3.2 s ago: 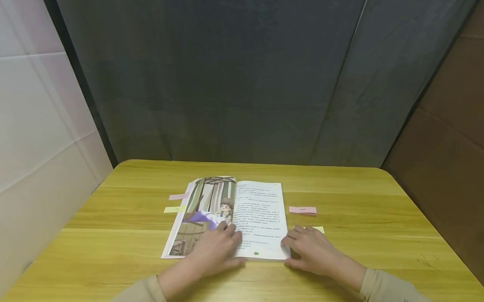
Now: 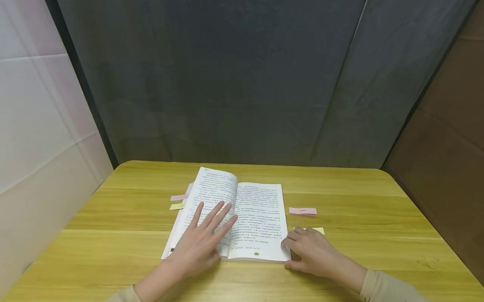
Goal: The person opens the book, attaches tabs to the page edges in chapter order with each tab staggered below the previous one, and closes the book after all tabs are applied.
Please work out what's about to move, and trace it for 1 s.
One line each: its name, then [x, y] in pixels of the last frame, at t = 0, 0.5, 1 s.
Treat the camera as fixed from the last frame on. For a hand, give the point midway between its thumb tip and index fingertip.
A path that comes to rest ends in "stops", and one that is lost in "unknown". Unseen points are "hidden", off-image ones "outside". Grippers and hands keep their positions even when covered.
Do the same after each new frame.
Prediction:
left hand: [217, 231] [224, 242] [229, 250]

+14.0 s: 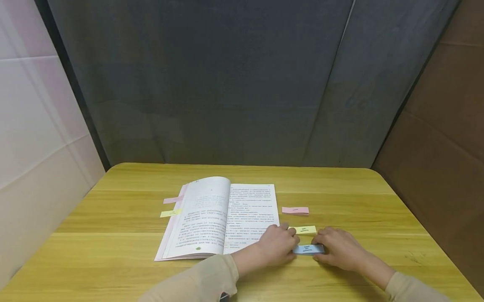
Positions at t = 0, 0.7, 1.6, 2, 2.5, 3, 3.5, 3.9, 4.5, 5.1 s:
blue sticky tab pad: [309, 249] [308, 248] [295, 236] [290, 234] [287, 234] [287, 235] [287, 234] [287, 234] [286, 236] [284, 238]
left hand: [282, 249] [281, 246] [271, 236] [266, 235] stops
right hand: [302, 251] [301, 249] [293, 236] [287, 235] [285, 234] [286, 233] [287, 233] [287, 233] [284, 232] [280, 236]

